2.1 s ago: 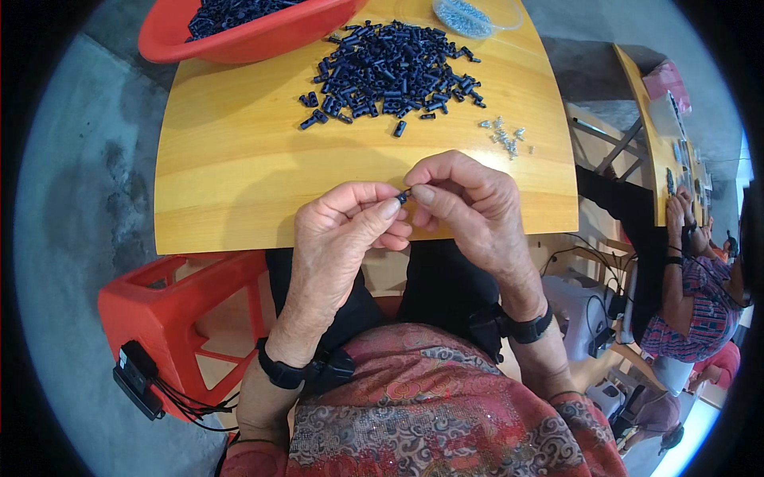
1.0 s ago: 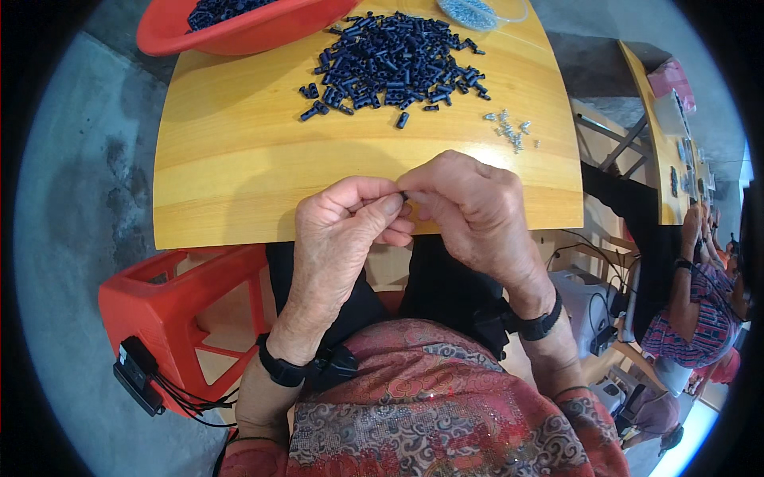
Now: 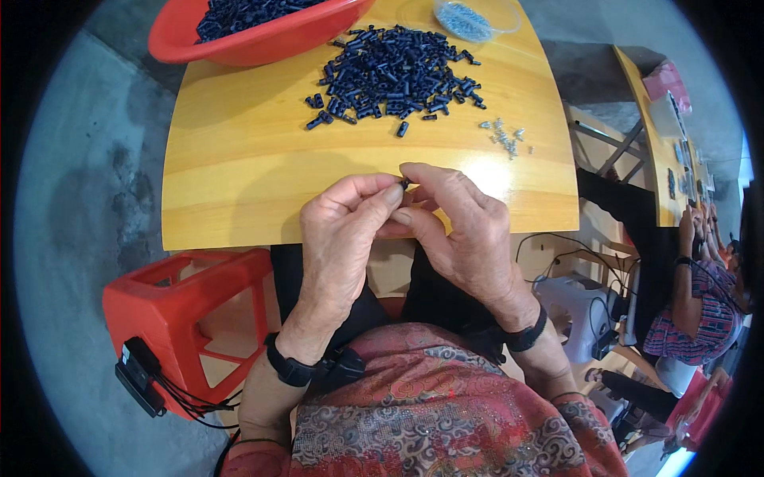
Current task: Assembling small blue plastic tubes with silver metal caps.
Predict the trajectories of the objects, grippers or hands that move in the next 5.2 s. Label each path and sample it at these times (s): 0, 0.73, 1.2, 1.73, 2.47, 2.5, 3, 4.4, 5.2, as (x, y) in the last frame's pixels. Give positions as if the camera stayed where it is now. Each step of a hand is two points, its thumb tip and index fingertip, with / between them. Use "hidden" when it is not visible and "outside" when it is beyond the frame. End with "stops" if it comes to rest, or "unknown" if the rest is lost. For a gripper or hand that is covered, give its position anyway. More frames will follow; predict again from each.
dark blue plastic tube: (403, 184) (409, 184) (412, 193) (452, 231) (489, 270) (493, 265) hidden hidden hidden
dark blue plastic tube: (402, 129) (402, 129) (402, 129) (402, 129) (402, 129) (402, 129) (403, 131) (404, 154) (403, 163)
left hand: (389, 189)/(398, 182) (399, 193)/(414, 191) (402, 205)/(410, 204) (407, 213)/(414, 218) (421, 226)/(419, 234) (413, 213)/(412, 220) (400, 146)/(398, 127) (396, 164)/(393, 154) (401, 175)/(405, 161)
right hand: (407, 213)/(412, 173) (416, 199)/(418, 169) (418, 208)/(427, 181) (410, 234)/(425, 222) (479, 271)/(478, 260) (488, 274)/(485, 264) (492, 230)/(492, 226) (489, 143)/(489, 133) (492, 125)/(491, 123)

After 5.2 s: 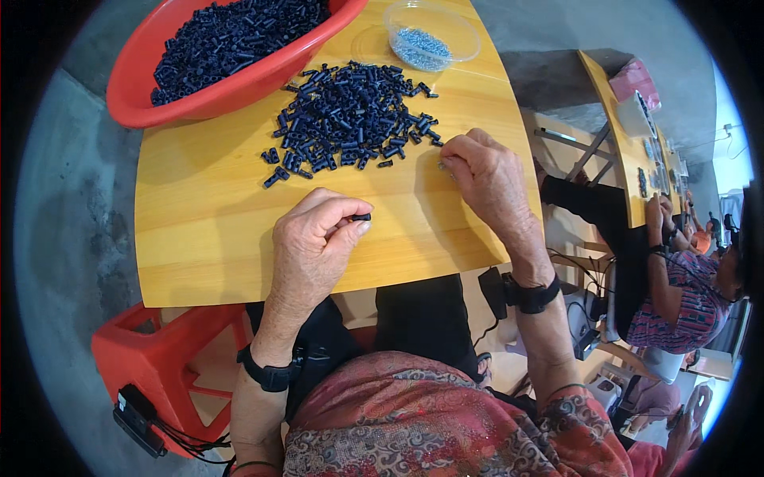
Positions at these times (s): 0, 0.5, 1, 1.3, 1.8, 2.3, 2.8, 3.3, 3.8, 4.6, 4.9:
dark blue plastic tube: (361, 217) (362, 216) (362, 215) (360, 215) (361, 216) (359, 225) (361, 227) (359, 230) (357, 236) stops
small silver metal cap: hidden hidden hidden hidden hidden (379, 203) (369, 218) (367, 223) hidden hidden hidden
left hand: (361, 223)/(364, 211) (362, 223)/(364, 210) (361, 222)/(365, 208) (361, 221)/(363, 208) (361, 222)/(363, 207) (364, 236)/(362, 219) (364, 236)/(361, 219) (367, 235)/(361, 222) (368, 241)/(365, 232) (352, 244)/(353, 235) (354, 243)/(350, 239)
right hand: (452, 159)/(452, 157) (452, 159)/(450, 158) (448, 155)/(451, 153) (453, 147)/(457, 147) (440, 148)/(445, 149) (390, 204)/(383, 201) (378, 215)/(375, 214) (373, 219)/(371, 218) (372, 231)/(373, 225) (364, 247)/(368, 227) (365, 250)/(359, 235)

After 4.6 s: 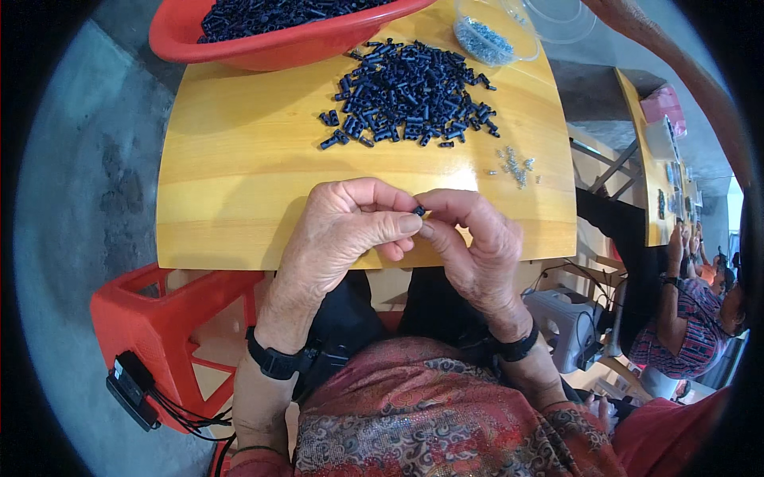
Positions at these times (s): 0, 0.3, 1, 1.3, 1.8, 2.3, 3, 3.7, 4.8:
thin dark plastic insert: (446, 144) (446, 144) (446, 144) (447, 144) (439, 173) (418, 207) hidden hidden hidden
right hand: (421, 224)/(431, 204) (423, 227)/(425, 210) (457, 183)/(461, 168) (464, 145)/(463, 138) (454, 177)/(456, 171) (432, 211)/(429, 202) (426, 208)/(421, 207) (423, 207)/(416, 209) (428, 205)/(424, 201)

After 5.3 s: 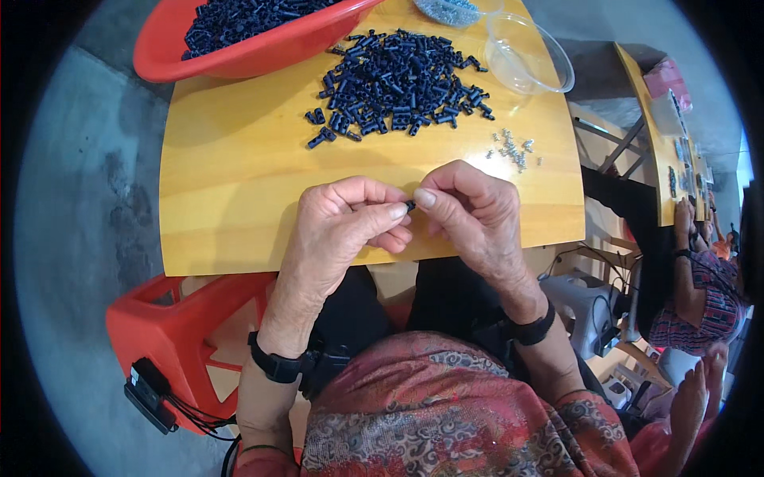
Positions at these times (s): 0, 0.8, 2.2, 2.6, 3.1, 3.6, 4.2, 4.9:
dark blue plastic tube: (409, 205) (412, 203) (421, 202) (459, 233) (493, 263) (517, 284) hidden hidden
left hand: (398, 206)/(402, 202) (401, 204)/(403, 199) (416, 206)/(426, 214) (407, 208)/(413, 218) (410, 209)/(413, 222) (345, 196)/(354, 198) (312, 182)/(313, 171) (315, 188)/(315, 180)
right hand: (422, 195)/(424, 198) (418, 204)/(426, 203) (419, 218)/(441, 207) (406, 238)/(435, 223) (405, 238)/(434, 229) (518, 297)/(508, 282) (499, 224)/(496, 221) (495, 243)/(494, 239)

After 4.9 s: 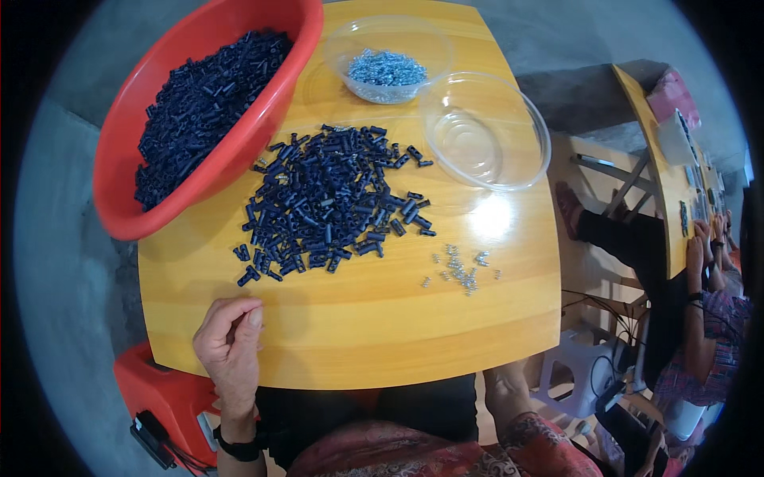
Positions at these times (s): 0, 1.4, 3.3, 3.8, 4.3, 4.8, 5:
white plastic bowl: hidden (641, 119) outside stops
left hand: (257, 313)/(255, 306) (260, 299)/(259, 293) (267, 314)/(265, 307) (250, 388)/(251, 378) (288, 353)/(290, 343) (259, 287)/(249, 267) (264, 281)/(250, 260)
right hand: (489, 306)/(489, 302) (658, 187)/(665, 146) (523, 11)/(509, 14) (445, 364)/(442, 352) (369, 351)/(366, 346) (328, 325)/(317, 308) (312, 308)/(302, 290)

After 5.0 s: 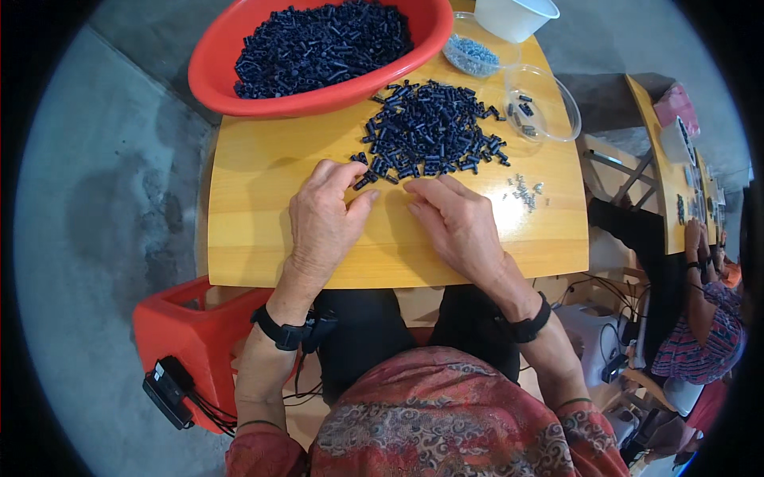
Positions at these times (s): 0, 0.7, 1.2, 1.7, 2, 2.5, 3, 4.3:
dark blue plastic tube: (361, 184) (371, 197) (445, 224) (449, 230) (446, 226) (459, 237) (456, 245) (452, 239)
small silver metal cap: hidden hidden hidden hidden (487, 211) (473, 235) (460, 244) hidden
left hand: (366, 193)/(361, 170) (366, 202)/(363, 194) (434, 227)/(433, 222) (439, 231)/(440, 228) (437, 228)/(442, 226) (449, 236)/(454, 233) (447, 241)/(453, 238) (445, 237)/(446, 236)
right hand: (420, 210)/(414, 193) (431, 207)/(437, 203) (514, 203)/(516, 192) (512, 201)/(513, 195) (494, 212)/(491, 215) (487, 230)/(476, 228) (470, 238)/(464, 225) (473, 251)/(468, 239)

